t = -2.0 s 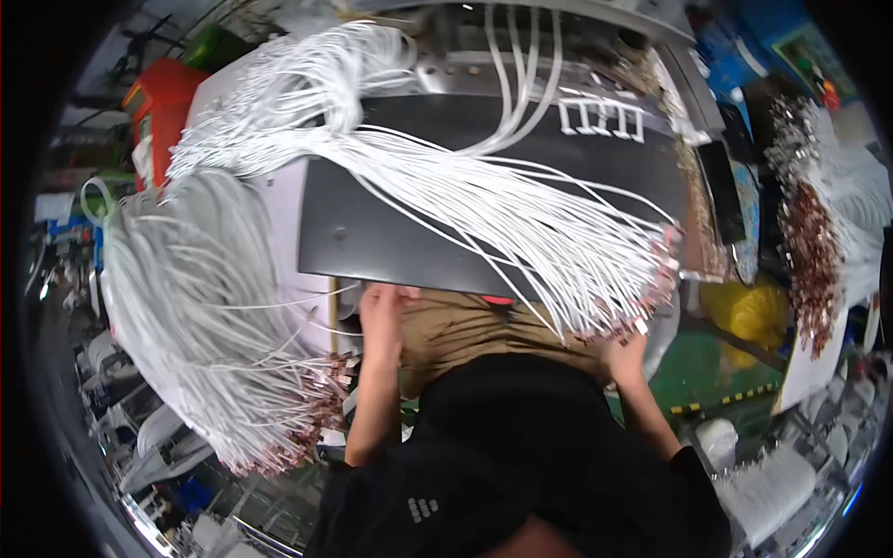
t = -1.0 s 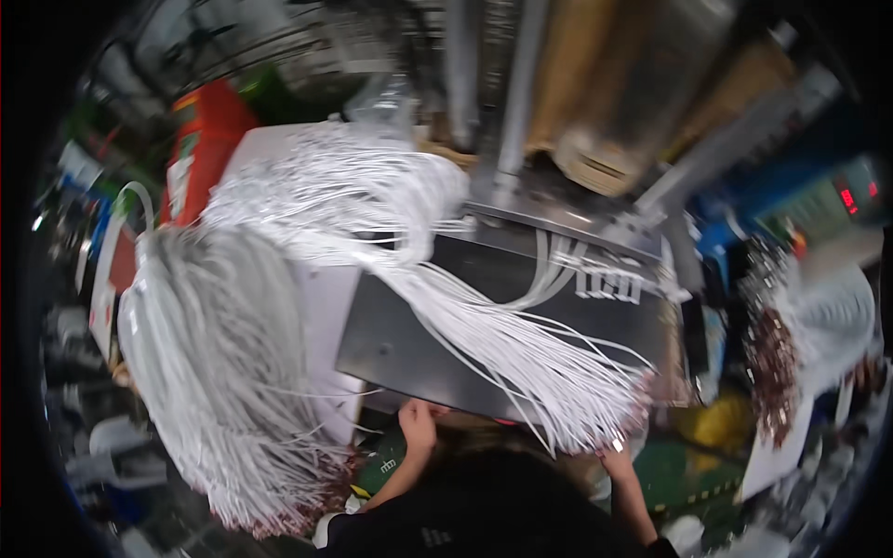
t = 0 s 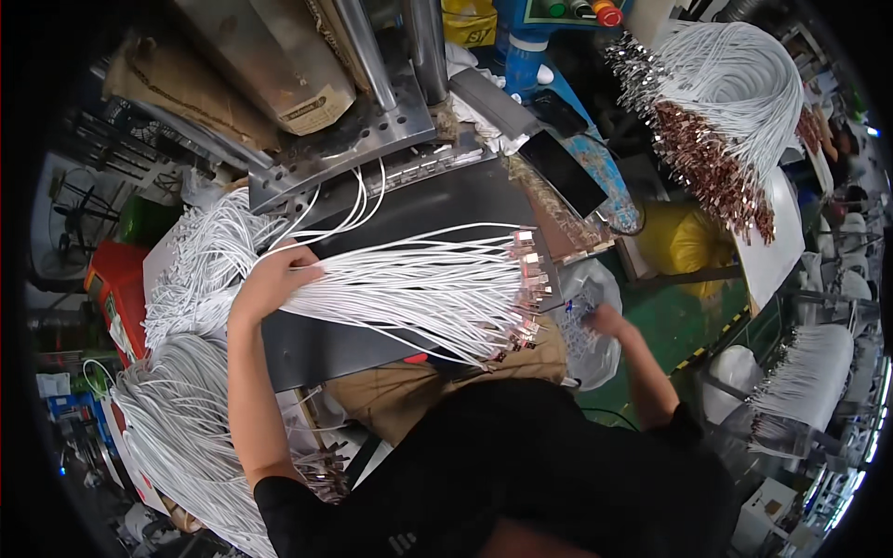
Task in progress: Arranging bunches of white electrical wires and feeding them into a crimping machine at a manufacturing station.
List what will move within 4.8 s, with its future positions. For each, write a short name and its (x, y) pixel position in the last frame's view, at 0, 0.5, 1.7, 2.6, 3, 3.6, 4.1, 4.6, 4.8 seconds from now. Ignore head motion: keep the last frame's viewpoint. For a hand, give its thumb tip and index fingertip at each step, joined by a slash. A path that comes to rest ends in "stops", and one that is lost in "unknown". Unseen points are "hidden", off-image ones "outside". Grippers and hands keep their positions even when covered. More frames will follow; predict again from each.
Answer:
tied bundle of white USB cables: (356, 287) (393, 287) (372, 292) stops
metal connector holder bar: (426, 166) (426, 166) (426, 166) (419, 176) (420, 183) (435, 179) (438, 183) (438, 197) (436, 198)
bunch of four white cables: hidden hidden (452, 274) (411, 239) (415, 239) (411, 239) (412, 241) (418, 249) (426, 254)
left hand: (315, 277)/(308, 266) (385, 255)/(371, 245) (451, 282)/(465, 299) (423, 215)/(429, 218) (428, 216)/(436, 223) (413, 210)/(420, 218) (409, 213)/(417, 222) (413, 219)/(417, 236) (402, 215)/(390, 228)
right hand: (584, 312)/(587, 315) (450, 263)/(447, 217) (459, 239)/(436, 223) (447, 189)/(433, 183) (437, 193)/(431, 186) (440, 202)/(439, 194) (441, 209)/(444, 197) (443, 216)/(444, 205) (451, 175)/(448, 164)

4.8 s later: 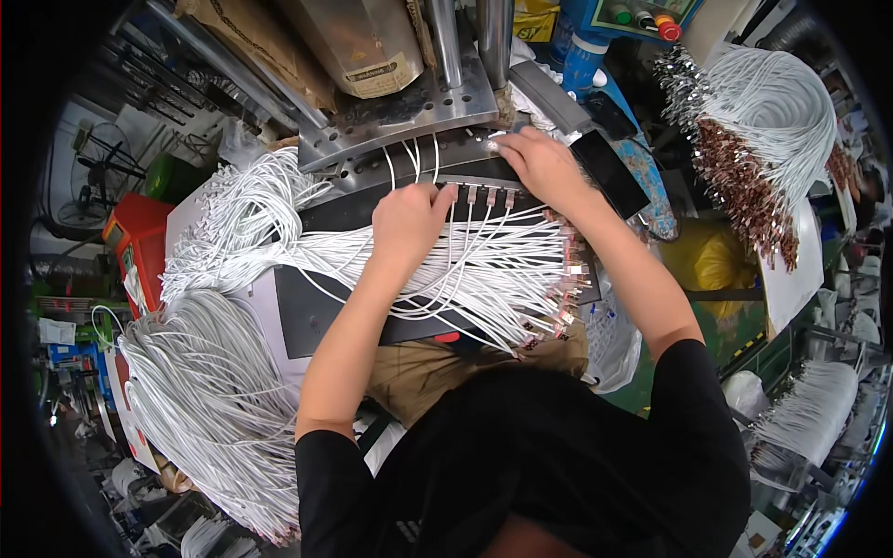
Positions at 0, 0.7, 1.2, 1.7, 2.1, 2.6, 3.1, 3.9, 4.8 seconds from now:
metal connector holder bar: (483, 183) (493, 182) (493, 182) (493, 182) (493, 182) (493, 182) (399, 113) hidden hidden
metal connector holder bar: hidden hidden hidden hidden hidden (453, 141) (473, 148) stops
bunch of four white cables: (414, 160) (414, 160) (405, 123) (399, 127) (413, 146) hidden hidden hidden hidden
bunch of four white cables: (472, 234) (473, 231) (473, 231) (473, 231) (473, 231) (473, 231) (402, 171) (415, 177) (398, 168)
left hand: (452, 193)/(436, 205) (444, 185)/(428, 193) (445, 147)/(422, 136) (426, 134)/(413, 143) (384, 175)/(377, 174) (420, 248)/(417, 237) (439, 208)/(423, 218) (401, 123)/(387, 107) (370, 357)/(388, 368)
right hand: (502, 161)/(500, 150) (601, 213)/(603, 210) (589, 258)/(593, 266) (428, 79)/(430, 67) (437, 62)/(447, 60) (508, 159)/(500, 140) (440, 111)/(444, 100) (398, 129)/(401, 101) (592, 334)/(595, 337)

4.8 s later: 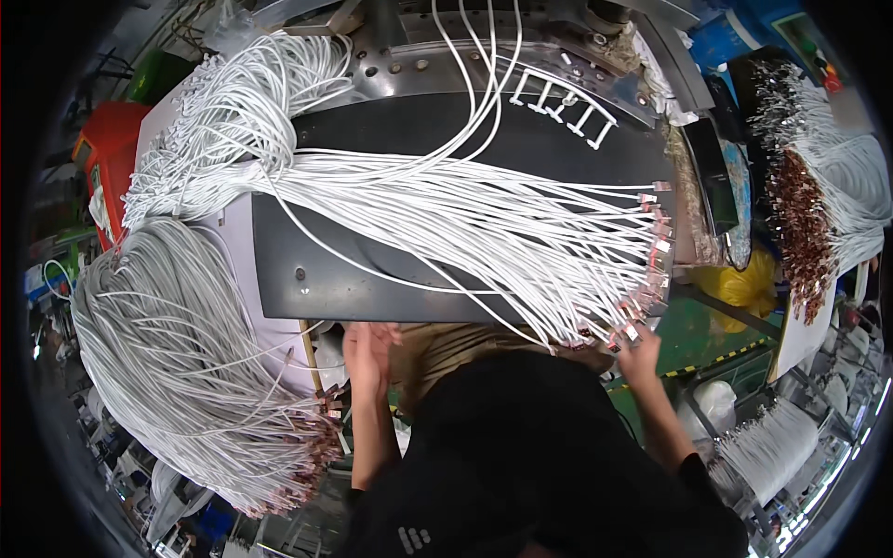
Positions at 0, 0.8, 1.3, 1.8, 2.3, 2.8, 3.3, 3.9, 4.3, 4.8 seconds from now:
tied bundle of white USB cables: (405, 206) (405, 206) (405, 206) (405, 206) (385, 182) (425, 214) (441, 215) (474, 248) (522, 344) (522, 344)
white plastic runner: (562, 107) (562, 107) (562, 107) (674, 301) hidden hidden hidden hidden hidden hidden
left hand: (368, 314)/(389, 328) (381, 306)/(393, 305) (402, 330)/(423, 330) (398, 168)/(389, 130) (334, 130)/(323, 125) (388, 100)/(393, 99) (442, 141)/(439, 155) (450, 143)/(437, 148) (503, 135)/(475, 134) (487, 144)/(471, 130)
right hand: (622, 328)/(624, 331) (620, 302)/(618, 285) (701, 260)/(677, 263) (694, 293)/(682, 307) (663, 291)/(658, 291) (498, 178)/(513, 110) (512, 181)/(522, 131) (572, 159)/(589, 136) (600, 175)/(591, 150) (620, 189)/(617, 171)

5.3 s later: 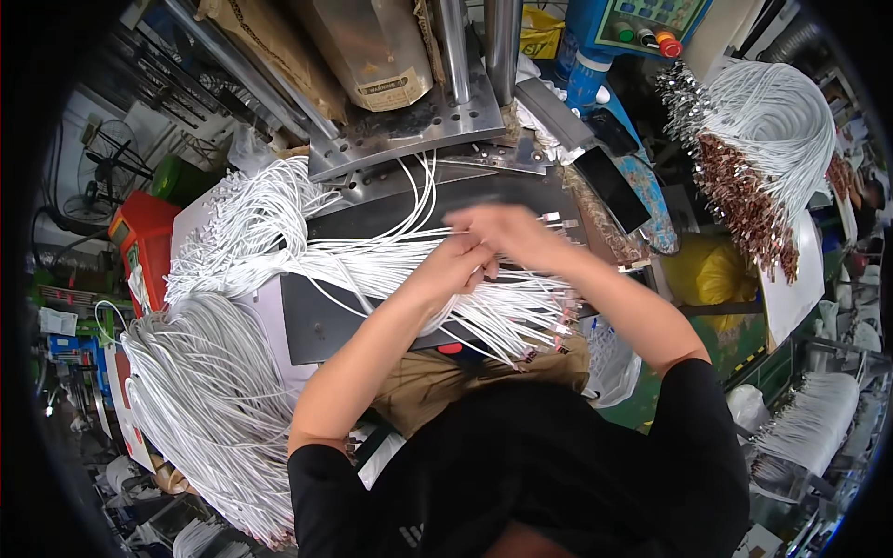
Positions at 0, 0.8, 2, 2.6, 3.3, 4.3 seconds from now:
metal connector holder bar: (481, 163) (476, 175) (473, 188) (478, 190) (487, 182) (483, 202)
bunch of four white cables: (421, 188) (421, 188) (421, 188) (421, 188) (421, 188) (406, 160)
bunch of four white cables: (467, 258) (457, 234) (463, 242) (463, 242) (462, 236) (481, 248)
left hand: (490, 243)/(502, 250) (473, 210)/(477, 215) (478, 219)/(476, 229) (475, 210)/(477, 217) (453, 206)/(457, 217) (411, 169)/(430, 178)
right hand: (484, 208)/(472, 200) (498, 183)/(490, 175) (495, 201)/(488, 196) (488, 203)/(487, 196) (493, 205)/(498, 198) (429, 84)/(435, 78)

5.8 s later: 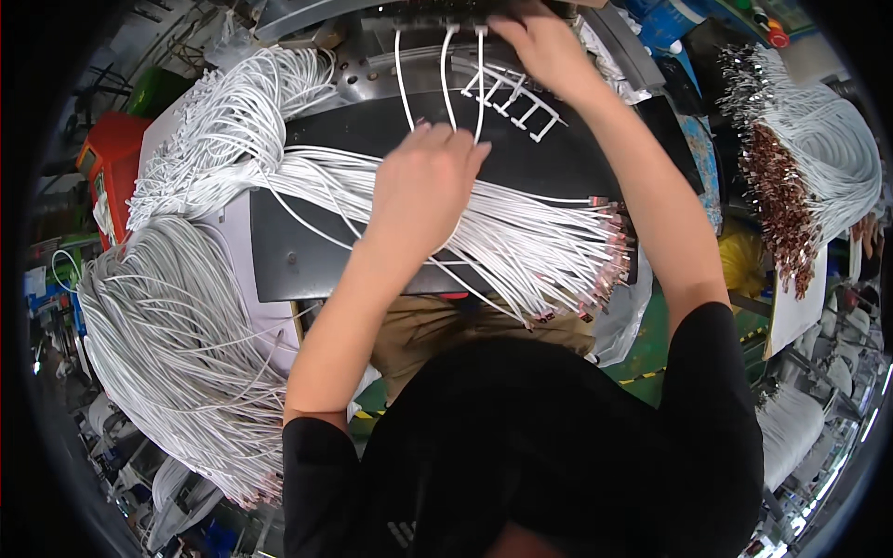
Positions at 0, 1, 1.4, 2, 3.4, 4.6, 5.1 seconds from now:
metal connector holder bar: (435, 22) (506, 106) (507, 106) (469, 62) hidden hidden hidden
bunch of four white cables: (446, 91) (508, 159) (509, 159) (470, 115) (430, 21) (442, 112) (443, 124)
left hand: (481, 155)/(460, 159) (482, 143)/(470, 135) (491, 148)/(480, 150) (507, 161)/(488, 162) (473, 43)/(450, 59) outside (461, 12)/(454, 6)
right hand: (502, 23)/(505, 18) (569, 127)/(566, 110) (565, 130)/(562, 110) (537, 71)/(533, 58) outside outside outside

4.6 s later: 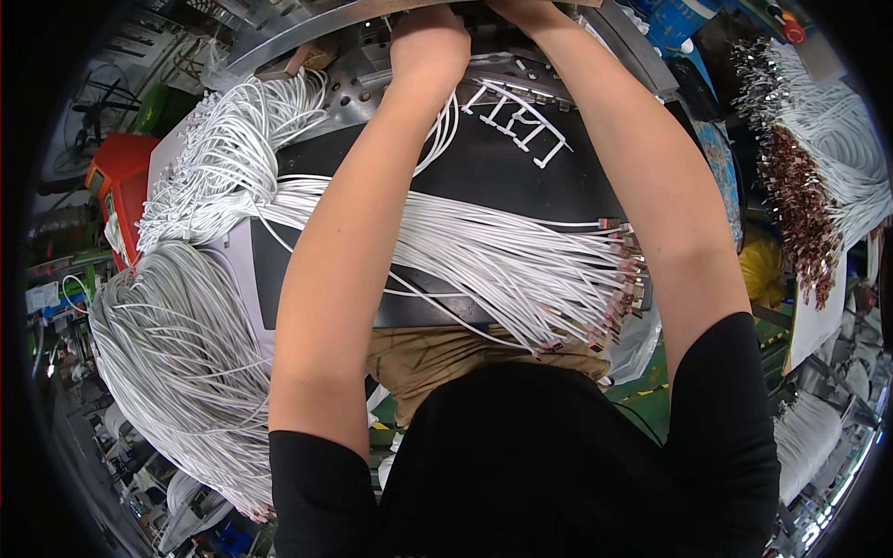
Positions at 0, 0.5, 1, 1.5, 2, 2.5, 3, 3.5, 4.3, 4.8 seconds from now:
bunch of four white cables: (444, 128) (445, 141) (446, 141) (441, 87) (444, 104) (447, 99) (443, 89) (435, 89) stops
left hand: (446, 6)/outside (453, 22)/(447, 16) (457, 23)/(453, 15) (409, 56)/(404, 31) (425, 49)/(422, 14) (421, 45)/(407, 13) (417, 40)/(409, 5) (367, 331)/(386, 345) (359, 325)/(364, 324) (357, 319)/(378, 325)
right hand: outside outside outside (459, 33)/(462, 4) (434, 55)/(443, 4) (431, 48)/(448, 3) (452, 39)/(454, 12) (635, 315)/(636, 319) (594, 343)/(604, 318) (590, 326)/(597, 308)

